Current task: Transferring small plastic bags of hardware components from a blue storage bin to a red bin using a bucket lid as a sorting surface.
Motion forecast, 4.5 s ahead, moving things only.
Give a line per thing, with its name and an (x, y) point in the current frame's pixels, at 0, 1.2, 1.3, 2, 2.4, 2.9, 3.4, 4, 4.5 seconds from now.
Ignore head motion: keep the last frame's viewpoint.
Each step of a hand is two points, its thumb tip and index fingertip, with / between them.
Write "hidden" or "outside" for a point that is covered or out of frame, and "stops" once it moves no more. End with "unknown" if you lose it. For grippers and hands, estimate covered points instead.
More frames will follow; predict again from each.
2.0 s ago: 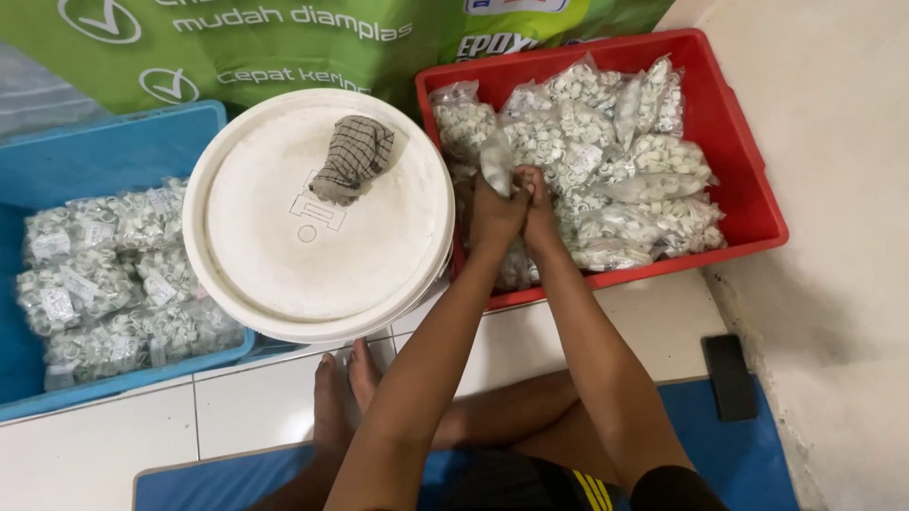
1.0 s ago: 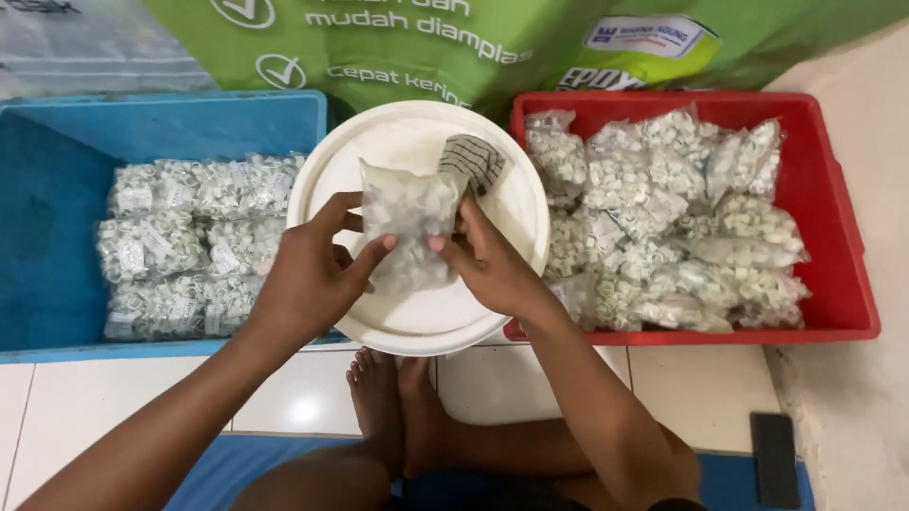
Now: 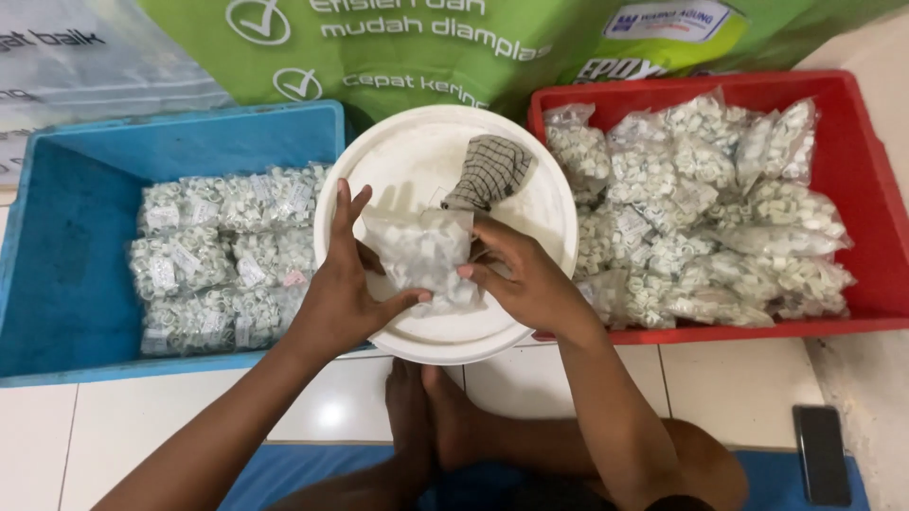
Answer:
clear plastic bag of white clips: (423, 258) (447, 273) (447, 271) (443, 283) stops
left hand: (428, 289)/(349, 184) (438, 266)/(431, 206) (448, 286)/(442, 214) (457, 315)/(437, 217) (458, 313)/(442, 223) (458, 311)/(440, 221) (456, 307)/(439, 224) (452, 331)/(426, 222) (453, 341)/(426, 266)
right hand: (462, 261)/(444, 222) (469, 248)/(466, 230) (468, 251)/(473, 220) (447, 276)/(467, 274) (450, 274)/(460, 269) (464, 277)/(460, 243) (457, 259)/(463, 241) (469, 251)/(453, 210) (458, 262)/(448, 221)

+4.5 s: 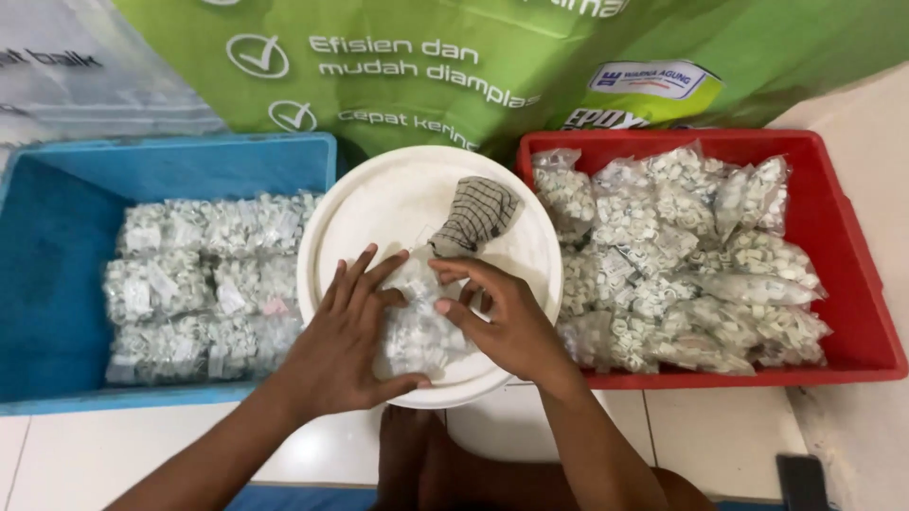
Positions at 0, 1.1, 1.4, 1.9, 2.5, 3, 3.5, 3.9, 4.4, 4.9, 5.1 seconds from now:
clear plastic bag of white clips: (420, 319) (415, 311) (416, 309) (433, 292) (430, 284) (417, 297) (421, 291) (430, 292) (427, 294) (428, 302) (430, 288)
gray checkered cloth: (476, 216) (474, 212) (470, 216) (522, 230) (482, 243) (468, 296) (476, 297) (500, 223) (495, 221) (473, 249) (475, 236)
left hand: (429, 385)/(404, 307) (399, 369)/(414, 295) (427, 372)/(417, 285) (459, 342)/(456, 261) (452, 337)/(430, 239) (445, 349)/(436, 246) (445, 352)/(425, 241) (449, 350)/(427, 247) (448, 347)/(428, 246) (448, 339)/(428, 248) (449, 338)/(424, 241)
right hand: (436, 304)/(428, 262) (471, 258)/(436, 221) (461, 282)/(442, 209) (585, 206)/(525, 183) (458, 275)/(477, 220) (461, 312)/(454, 263) (468, 321)/(456, 277) (481, 252)/(494, 210) (485, 240)/(495, 204) (473, 256)/(471, 214) (469, 271)/(470, 227)

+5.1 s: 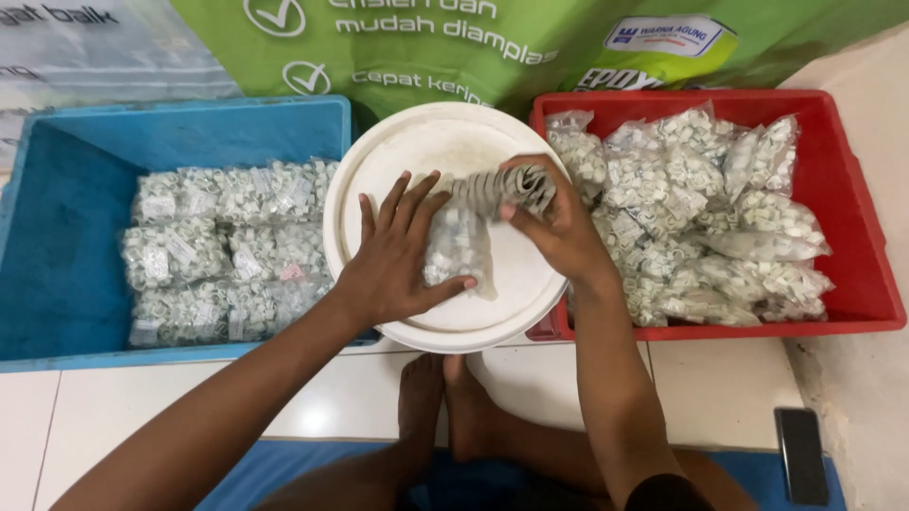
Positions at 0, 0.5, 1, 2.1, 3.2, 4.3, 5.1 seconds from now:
gray checkered cloth: (500, 192) (503, 189) (523, 175) (517, 251) (505, 202) (515, 227) (502, 235)
right hand: (497, 222)/(497, 180) (504, 202)/(506, 160) (522, 200)/(530, 158) (510, 258)/(498, 232) (496, 218)/(503, 178) (492, 247)/(519, 199) (493, 264)/(479, 243)

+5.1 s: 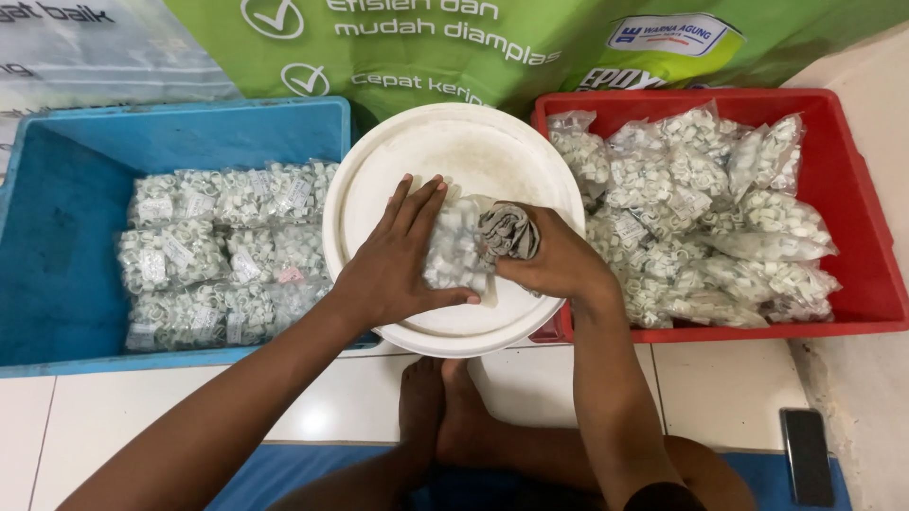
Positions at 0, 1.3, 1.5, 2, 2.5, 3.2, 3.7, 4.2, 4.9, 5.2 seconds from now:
clear plastic bag of white clips: (456, 247) (449, 256) (446, 257) (456, 262) (452, 264) (450, 259) (452, 254) (456, 271) stops
gray checkered cloth: (507, 234) (525, 220) (495, 269) (512, 198) (512, 286) (512, 260) (496, 257) (500, 225) (497, 237) (504, 219)
left hand: (483, 304)/(446, 191) (476, 309)/(450, 197) (467, 308)/(457, 203) (475, 323)/(446, 201) (470, 327)/(447, 205) (470, 325)/(449, 206) stops
right hand: (498, 264)/(484, 242) (519, 217)/(520, 179) (498, 280)/(483, 231) (516, 194)/(547, 153) (509, 288)/(498, 247) (515, 264)/(515, 219) (502, 269)/(509, 227) (498, 252)/(517, 203) (500, 245)/(497, 201) (513, 225)/(514, 186)

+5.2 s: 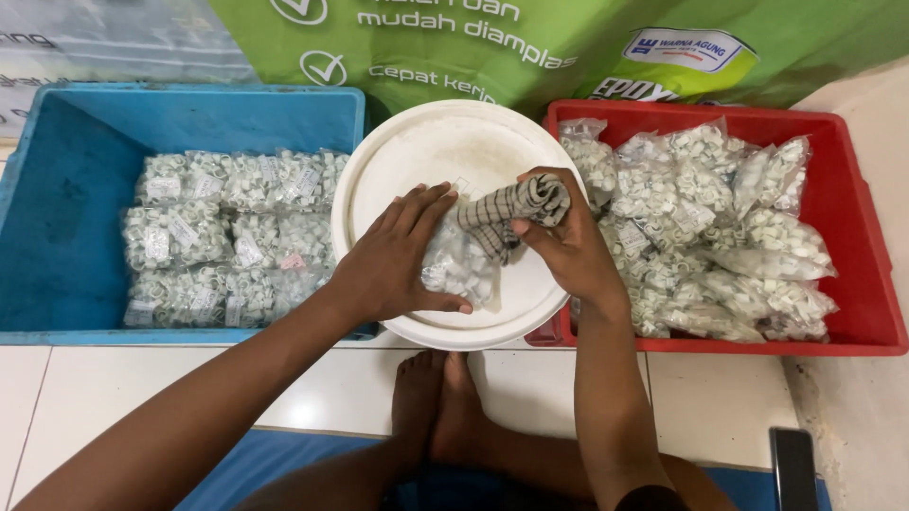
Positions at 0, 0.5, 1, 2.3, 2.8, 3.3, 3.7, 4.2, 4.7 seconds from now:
gray checkered cloth: (511, 213) (498, 235) (501, 227) (493, 241) (500, 234) (508, 222) (514, 216) (511, 217) (500, 240)
left hand: (472, 310)/(456, 197) (473, 311)/(458, 196) (477, 313)/(457, 196) (360, 175)/(344, 175) (358, 181)/(342, 174) (405, 186)/(406, 174) (424, 191)/(411, 171) (422, 192)/(405, 157) (450, 255)/(444, 200)
right hand: (520, 219)/(524, 181) (505, 240)/(497, 205) (520, 219)/(526, 171) (506, 225)/(502, 184) (519, 224)/(518, 177) (527, 218)/(534, 171) (527, 215)/(538, 161) (527, 209)/(548, 146) (499, 263)/(500, 203)

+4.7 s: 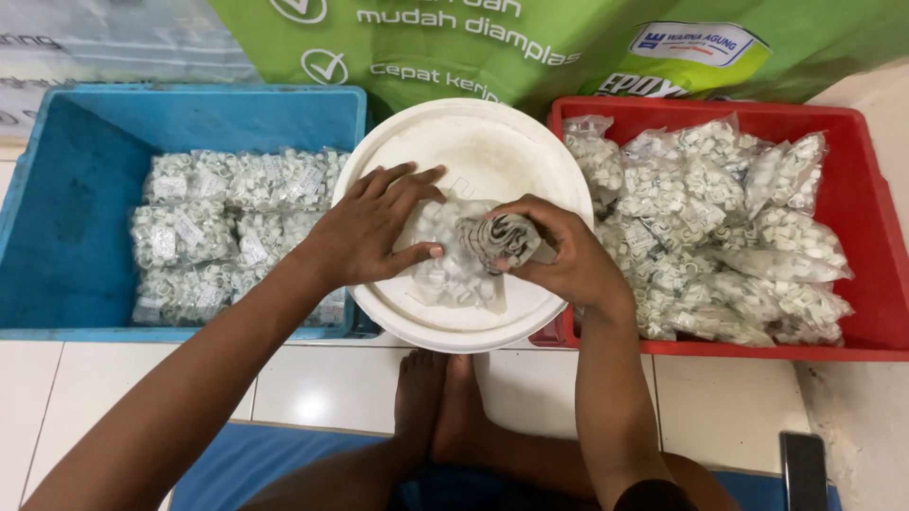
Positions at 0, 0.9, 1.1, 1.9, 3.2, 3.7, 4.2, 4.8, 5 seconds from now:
clear plastic bag of white clips: (454, 255) (449, 253) (451, 252) (452, 266) (452, 256) (448, 258) (447, 246) (441, 225) (438, 232)
gray checkered cloth: (498, 240) (507, 234) (509, 231) (502, 227) (524, 205) (506, 226) (493, 261) (526, 243) (508, 232)
left hand: (447, 254)/(443, 198) (449, 236)/(426, 173) (446, 230)/(426, 174) (443, 235)/(456, 186) (448, 261)/(444, 190) (448, 253)/(447, 190) (443, 247)/(425, 195) (435, 230)/(387, 211) (433, 242)/(392, 227)
right hand: (497, 263)/(498, 202) (518, 241)/(509, 195) (520, 238)/(512, 191) (509, 241)/(515, 196) (507, 231)/(538, 186) (515, 238)/(531, 197) (502, 273)/(506, 229) (524, 262)/(537, 212) (515, 241)/(527, 201)

